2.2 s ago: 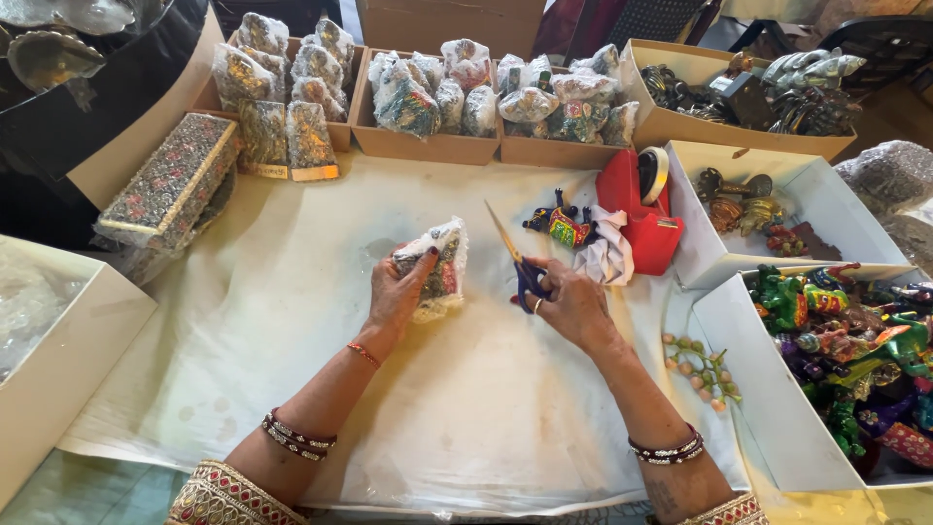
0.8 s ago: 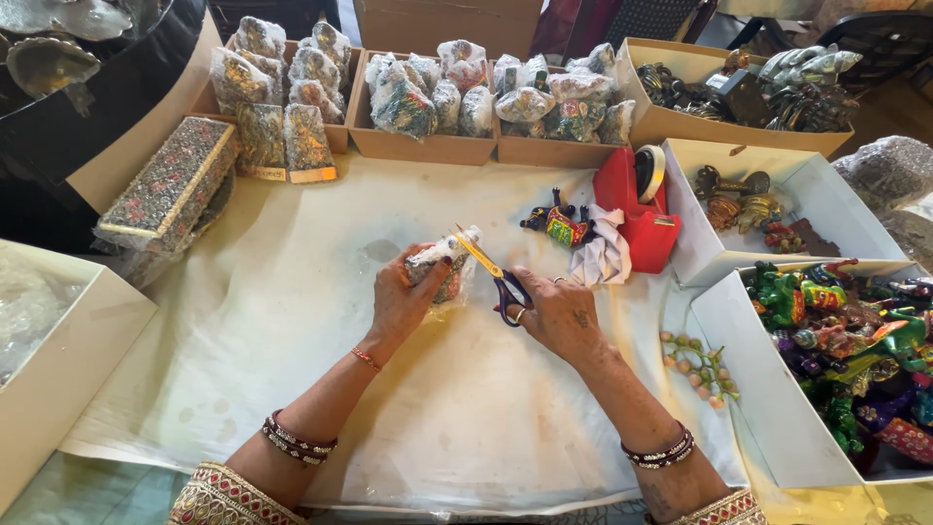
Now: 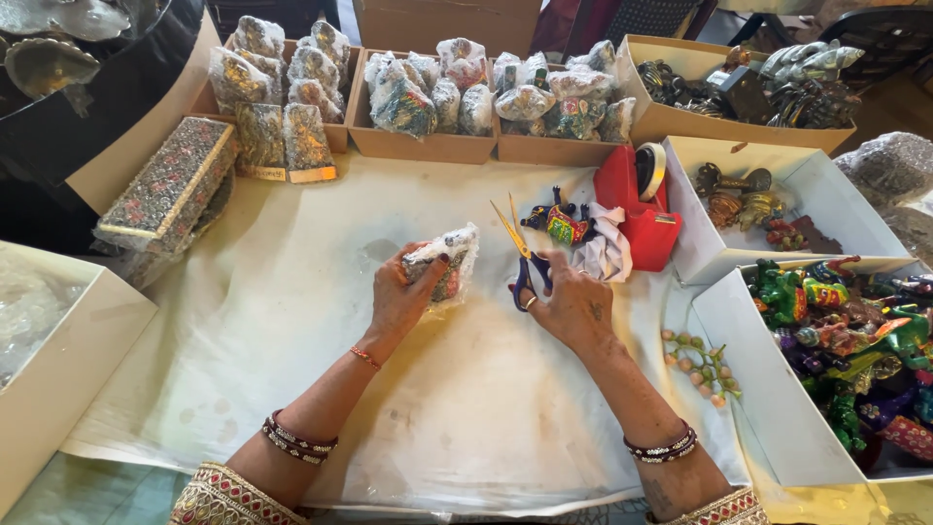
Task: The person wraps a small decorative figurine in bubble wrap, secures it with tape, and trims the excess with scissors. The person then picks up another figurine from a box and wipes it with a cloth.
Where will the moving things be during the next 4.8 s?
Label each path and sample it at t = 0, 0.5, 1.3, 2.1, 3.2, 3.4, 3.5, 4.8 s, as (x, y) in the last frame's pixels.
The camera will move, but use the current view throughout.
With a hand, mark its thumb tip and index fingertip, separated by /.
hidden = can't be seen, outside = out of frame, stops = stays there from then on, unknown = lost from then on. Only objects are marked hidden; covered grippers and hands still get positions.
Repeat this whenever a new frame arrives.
bubble-wrapped figurine: (443, 264) (455, 280) (457, 288) (468, 292) (469, 291) (468, 292) (469, 292) (461, 289)
blue-handled scissors: (525, 255) (525, 266) (515, 271) stops
left hand: (445, 260)/(440, 248) (456, 271)/(458, 262) (459, 274)/(461, 269) (475, 289)/(476, 280) (475, 286)/(476, 280) (478, 290)/(477, 283) (479, 291)/(477, 283) (464, 277)/(464, 271)
right hand: (519, 292)/(540, 257) (541, 299)/(551, 284) (532, 299)/(537, 293) (514, 296)/(510, 289) (534, 272)/(525, 257) (513, 289)/(512, 267) (508, 290)/(510, 269) unknown

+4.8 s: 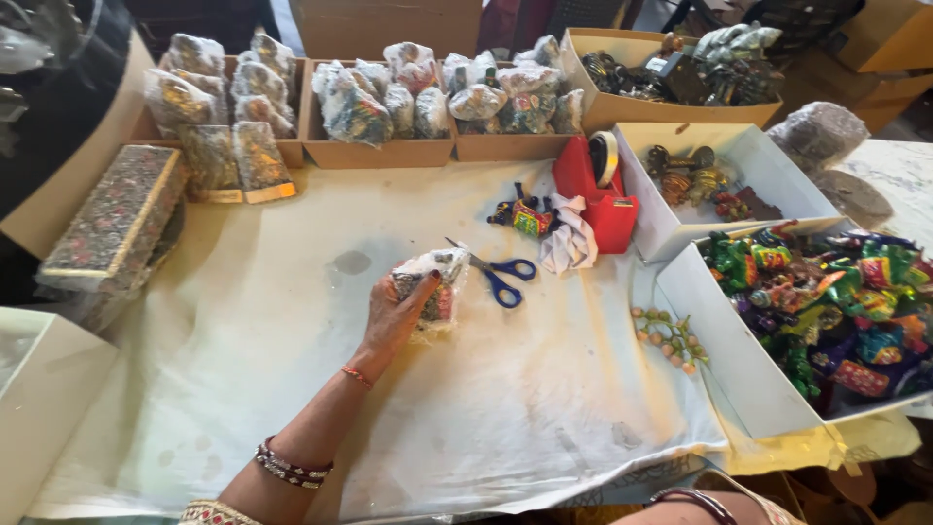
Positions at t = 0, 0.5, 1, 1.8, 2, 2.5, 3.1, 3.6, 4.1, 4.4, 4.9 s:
bubble-wrapped figurine: (433, 289) (437, 286) (438, 288) (440, 289) (440, 291) (443, 289) (446, 290) (444, 288) (450, 284) stops
strip of clear tape: hidden hidden hidden (627, 182) (627, 193) (626, 221) (636, 223) (636, 243) (492, 266) (469, 279) hidden
left hand: (435, 276)/(435, 270) (441, 278)/(439, 273) (442, 280)/(440, 275) (444, 282)/(441, 274) (446, 282)/(443, 275) (449, 282)/(445, 278) (453, 283)/(447, 275) (450, 282)/(447, 277) (455, 284)/(447, 275) (462, 287)/(453, 276) (462, 288)/(453, 275)

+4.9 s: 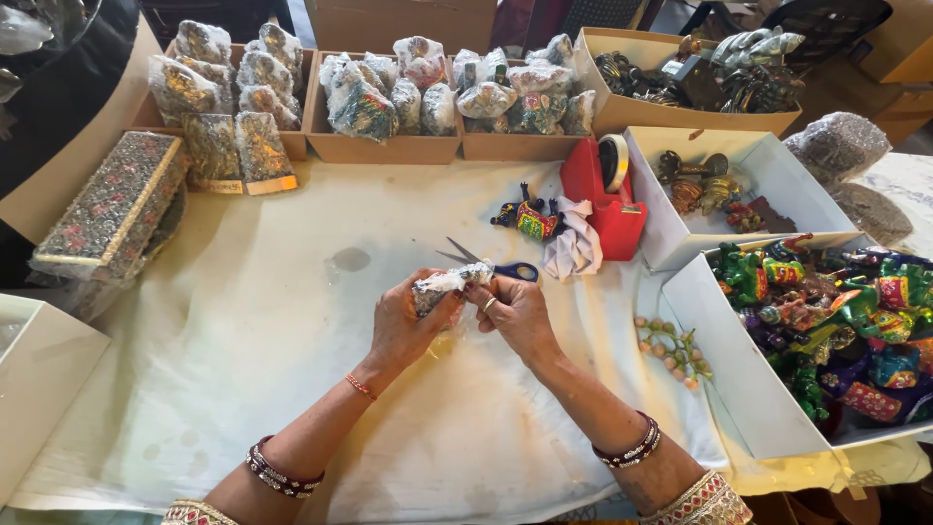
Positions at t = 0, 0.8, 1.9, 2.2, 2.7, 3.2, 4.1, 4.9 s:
bubble-wrapped figurine: (449, 287) (440, 287) (433, 287) (436, 290) (463, 273) (453, 271) (466, 277) (471, 272)
left hand: (457, 295)/(450, 281) (444, 283)/(437, 278) (415, 269)/(426, 269) (418, 269)/(436, 266) (449, 303)/(432, 247) (451, 304)/(433, 263) (438, 287)/(430, 315) (427, 272)/(417, 264)
right hand: (472, 287)/(475, 307) (464, 291)/(474, 313) (472, 293)/(467, 284) (447, 316)/(456, 307) (477, 281)/(474, 279) (490, 271)/(476, 280) (502, 266)/(488, 264) (504, 266)/(495, 260)

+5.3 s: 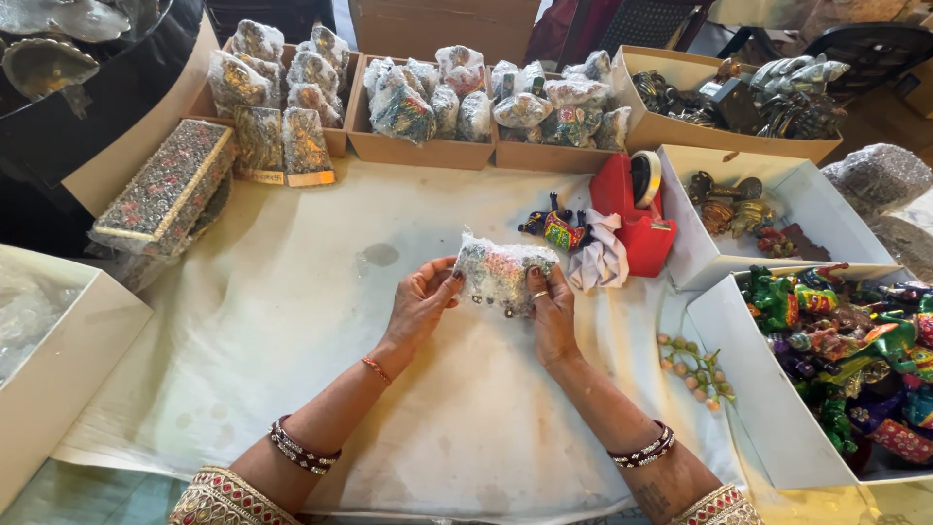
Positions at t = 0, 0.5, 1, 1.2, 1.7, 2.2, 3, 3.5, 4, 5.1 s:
bubble-wrapped figurine: (501, 274) (501, 275) (501, 276) (501, 276) (498, 277) (495, 280) (445, 250) (455, 165) (454, 77) (458, 107)
left hand: (459, 275)/(464, 262) (464, 277)/(467, 270) (464, 275)/(471, 282) (464, 276)/(471, 283) (462, 273)/(469, 284) (457, 267)/(465, 287) (402, 243)/(421, 248) (416, 155)/(424, 170) (425, 77)/(433, 84) (502, 192)/(502, 151)
right hand: (535, 270)/(526, 264) (533, 270)/(523, 263) (534, 267)/(523, 261) (534, 268)/(523, 267) (532, 268)/(518, 265) (533, 269)/(509, 269) (468, 323)/(468, 329) (466, 326)/(469, 328) (473, 318)/(478, 321) (473, 334)/(477, 336)

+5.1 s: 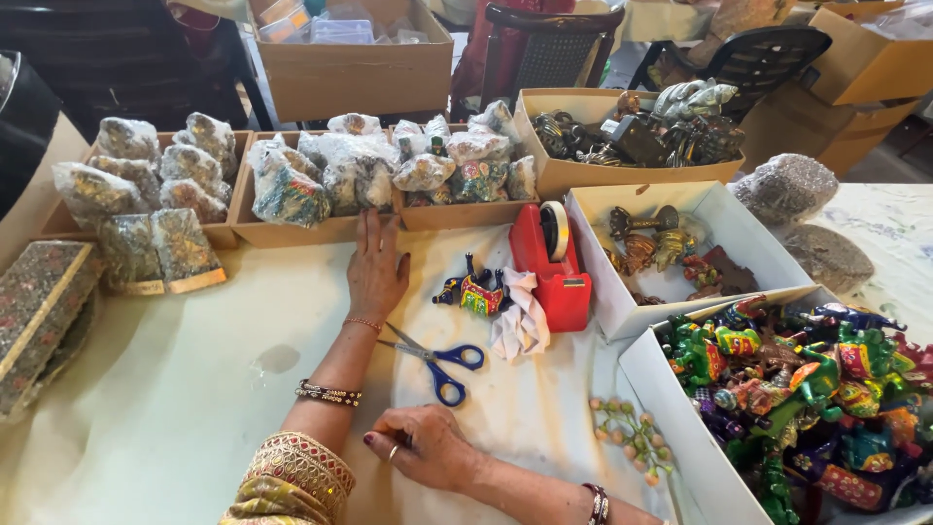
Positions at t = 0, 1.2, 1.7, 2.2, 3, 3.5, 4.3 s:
left hand: (405, 257)/(395, 216) (404, 410)/(400, 393) stops
right hand: (372, 441)/(380, 439) (370, 482)/(373, 479) (367, 477)/(375, 472) (370, 480)/(378, 473) (771, 322)/(782, 303) (866, 338)/(883, 333) (890, 352)/(925, 339)

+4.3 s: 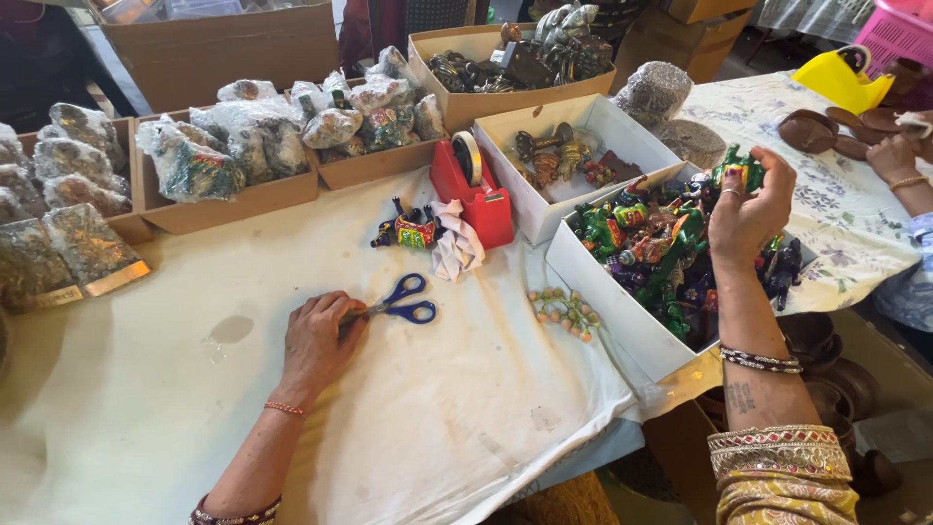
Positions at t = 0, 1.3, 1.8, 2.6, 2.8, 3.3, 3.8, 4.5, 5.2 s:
green painted elephant figurine: (738, 172) (499, 332) stops
right hand: (733, 175)/(753, 156) (597, 214)/(603, 197) (595, 229)/(612, 193) (647, 189)/(653, 185) (645, 190)/(648, 188) (650, 188)/(659, 182) (650, 188)/(656, 186) (734, 237)/(716, 217) (715, 194)/(728, 178)

